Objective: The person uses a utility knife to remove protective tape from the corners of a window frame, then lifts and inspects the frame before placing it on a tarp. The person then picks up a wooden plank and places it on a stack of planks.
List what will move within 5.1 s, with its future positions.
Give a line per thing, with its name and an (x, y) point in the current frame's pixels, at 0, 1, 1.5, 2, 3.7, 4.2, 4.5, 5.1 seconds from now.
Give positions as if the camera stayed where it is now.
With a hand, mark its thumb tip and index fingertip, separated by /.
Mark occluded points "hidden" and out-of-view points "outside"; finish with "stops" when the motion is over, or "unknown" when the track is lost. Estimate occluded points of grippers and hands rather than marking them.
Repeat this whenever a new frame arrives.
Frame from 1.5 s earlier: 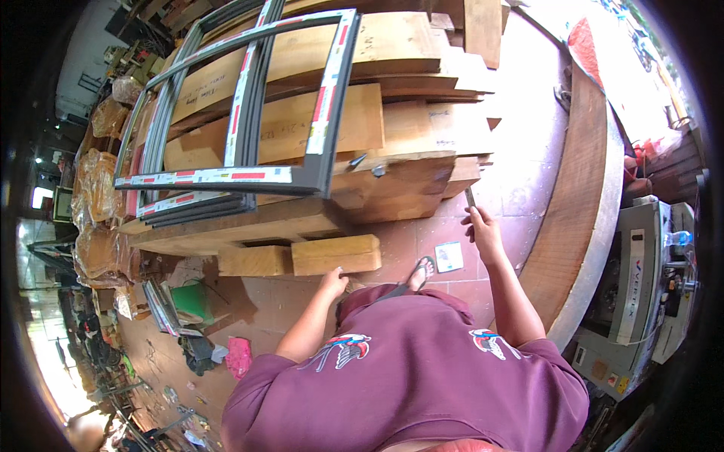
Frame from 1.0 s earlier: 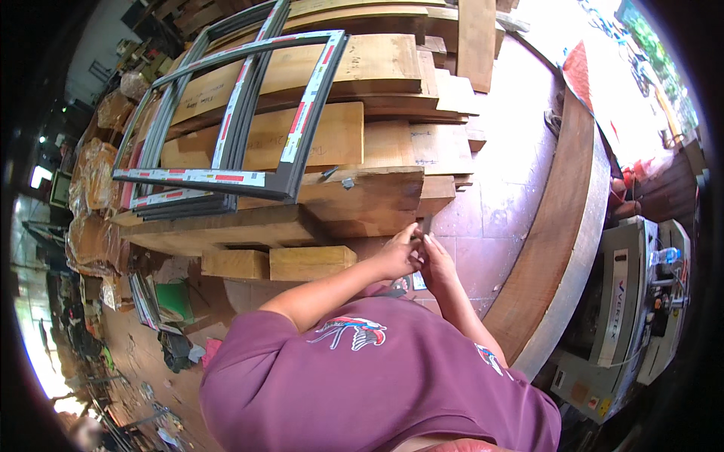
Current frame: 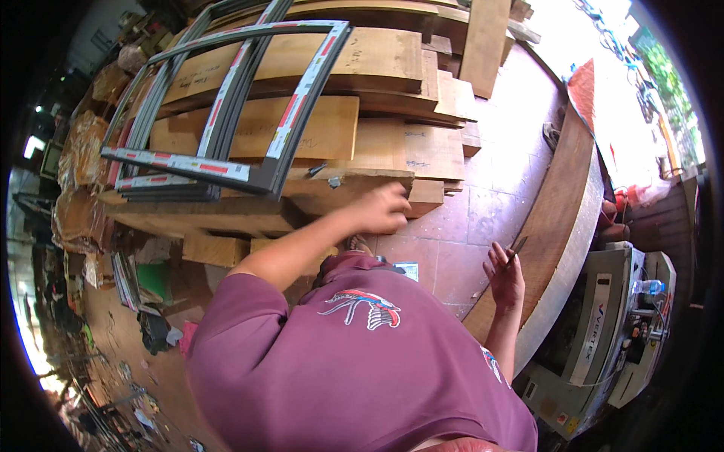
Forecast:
utility knife blade: (517, 249) (435, 124) (400, 137) (417, 146) (394, 125) (385, 132) stops
dark window frame with white protective tape: (215, 102) (217, 114) (222, 128) (228, 118) (238, 100) stops
peeled scrap of protective tape: (331, 26) (331, 26) (333, 46) (337, 66) (340, 55) (342, 54) hidden hidden
left hand: (402, 223)/(406, 210) (310, 146)/(287, 124) (285, 194)/(261, 170) (341, 92)/(331, 78) (337, 97)/(328, 85) (343, 94)/(337, 80) (351, 81)/(346, 69) (349, 75)/(344, 76)
right hand: (517, 258)/(508, 250) (441, 132)/(431, 136) (409, 143)/(402, 151) (423, 155)/(417, 160) (402, 129)/(400, 138) (394, 135)/(393, 141) stops

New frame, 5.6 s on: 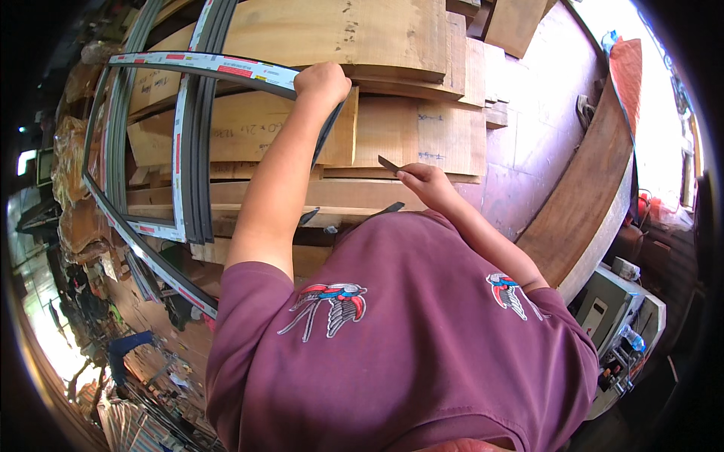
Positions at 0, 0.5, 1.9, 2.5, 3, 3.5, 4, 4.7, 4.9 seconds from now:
utility knife blade: (388, 165) (396, 162) (400, 161) (385, 151) (336, 105) (324, 98) (315, 96) (329, 72) (321, 62)
left hand: (343, 81)/(329, 84) (332, 83)/(321, 86) (288, 68)/(289, 79) (321, 78)/(309, 82) (312, 70)/(308, 80) (305, 74)/(294, 75) (290, 63)/(287, 66) (289, 67)/(282, 57) (291, 67)/(285, 55)
right hand: (402, 175)/(402, 174) (408, 172)/(407, 171) (410, 172)/(410, 172) (395, 162)/(396, 162) (347, 116)/(347, 114) (331, 102)/(328, 99) (320, 101)/(332, 92) (333, 79)/(340, 75) (329, 60)/(335, 67)

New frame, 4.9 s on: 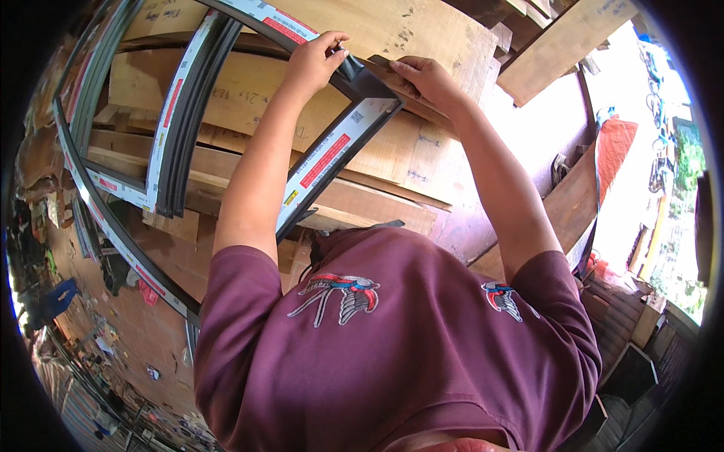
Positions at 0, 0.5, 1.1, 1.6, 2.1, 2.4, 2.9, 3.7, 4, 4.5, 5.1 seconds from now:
utility knife blade: (380, 62) (362, 63) (354, 68) (353, 66) (410, 72) (433, 135) (449, 169) (356, 74) (365, 78) (351, 76) (415, 99)
dark window frame with white protective tape: (196, 102) (205, 95) (207, 98) (205, 100) (207, 92) (210, 92) (203, 100) (192, 97) (191, 103) stops
peeled scrap of protective tape: (346, 64) (342, 70) (338, 71) (340, 68) (352, 69) (344, 80) (326, 84) (339, 97) (335, 88) (334, 85) (298, 102)
left hand: (346, 53)/(344, 38) (343, 55)/(344, 43) (342, 51)/(339, 40) (340, 52)/(337, 41) (369, 77)/(349, 56) (355, 77)/(351, 70) (339, 86)/(340, 81) (343, 98)/(346, 87) (342, 88)/(338, 80) (341, 84)/(336, 79) (312, 100)/(305, 92)
right hand: (391, 64)/(389, 73) (367, 63)/(375, 75) (360, 67)/(367, 76) (362, 68)/(369, 77) (420, 76)/(418, 92) (442, 138)/(434, 150) (456, 173)/(449, 183) (360, 83)/(363, 85) (372, 83)/(378, 87) (357, 81)/(362, 80) (421, 109)/(418, 108)

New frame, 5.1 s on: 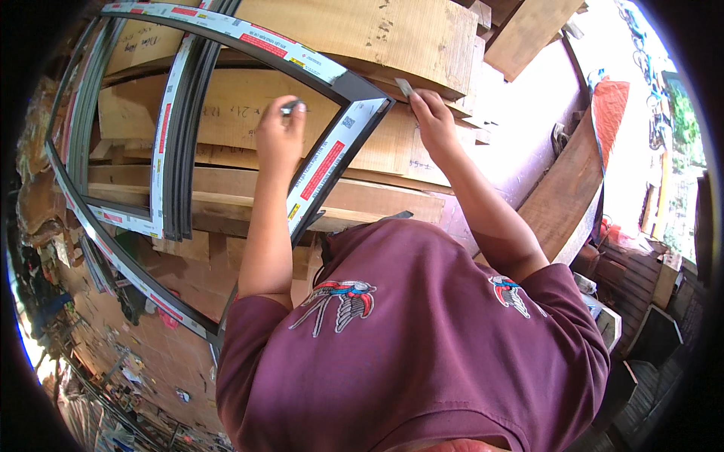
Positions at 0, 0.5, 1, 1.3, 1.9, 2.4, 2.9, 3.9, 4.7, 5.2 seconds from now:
utility knife blade: (405, 88) (444, 171) (445, 159) (440, 165) (432, 168) (430, 168) (430, 168) (426, 168) (411, 160) (412, 161)
peeled scrap of protective tape: (290, 108) (330, 105) (359, 119) (386, 144) (376, 177) stops
left hand: (302, 104)/(294, 98) (351, 118)/(341, 95) (394, 136)/(385, 97) (397, 163)/(398, 144) (391, 147)/(392, 133) (372, 114)/(379, 98) stops
right hand: (413, 97)/(410, 97) (448, 175)/(442, 181) (450, 165)/(441, 171) (445, 171)/(437, 178) (438, 173)/(434, 184) (436, 173)/(433, 182) (436, 173)/(435, 183) (433, 174)/(432, 185) (421, 167)/(420, 175) (421, 168)/(420, 175)

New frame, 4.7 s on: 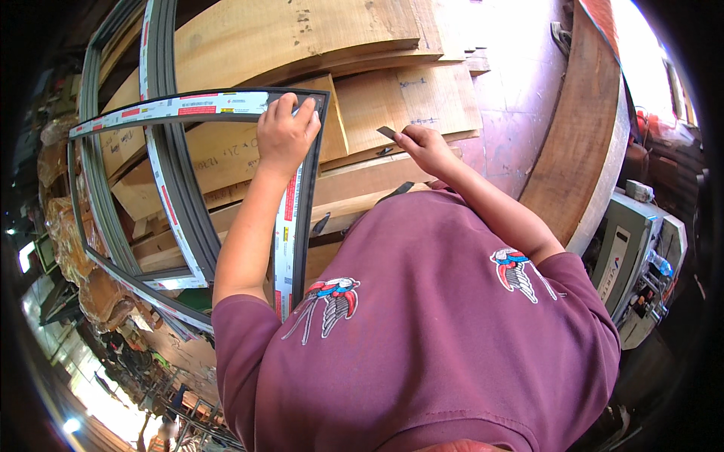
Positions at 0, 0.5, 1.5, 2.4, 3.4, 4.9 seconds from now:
left hand: (314, 115)/(312, 103) (315, 116)/(312, 102) (315, 114)/(311, 104) (305, 109)/(305, 109) (303, 102)/(300, 99) (308, 108)/(305, 108)

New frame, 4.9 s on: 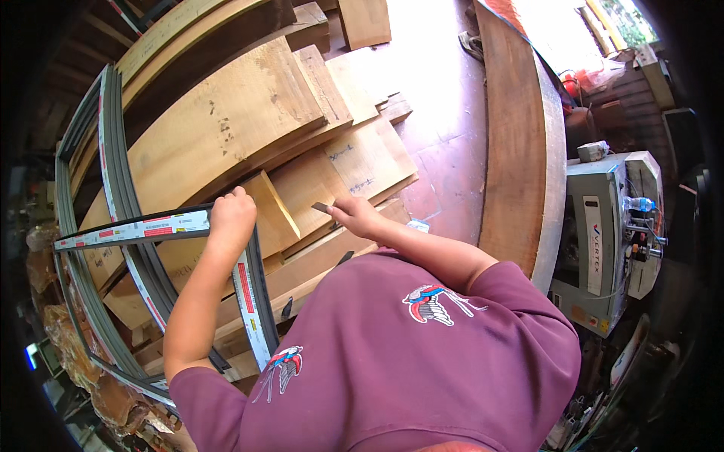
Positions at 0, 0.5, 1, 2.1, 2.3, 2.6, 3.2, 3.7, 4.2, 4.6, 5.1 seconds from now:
utility knife blade: (322, 208) (319, 205) (311, 202) (300, 208) (278, 217) (241, 239) (232, 241) (256, 248) (274, 255) (284, 267) (263, 278)
dark window frame with white protective tape: (153, 299) (153, 303) (155, 304) (160, 307) (164, 311) (164, 314) (172, 332) (176, 334) (176, 335) (179, 345) (180, 340)
left hand: (243, 209)/(241, 209) (231, 233)/(226, 227) (240, 213)/(238, 211) (244, 232)/(241, 242) (244, 242)/(242, 251) (248, 253)/(247, 259) (247, 285)/(251, 292) (239, 277)/(238, 284) (244, 268)/(245, 275) (243, 278)/(251, 284) (249, 282)/(248, 284)
right hand: (328, 211)/(338, 215) (326, 205)/(334, 212) (318, 204)/(326, 210) (308, 208)/(316, 218) (285, 218)/(293, 227) (250, 238)/(254, 251) (239, 240)/(244, 246) (264, 251)/(273, 252) (284, 258)/(292, 260) (282, 266)/(288, 265) (266, 281)/(275, 276)

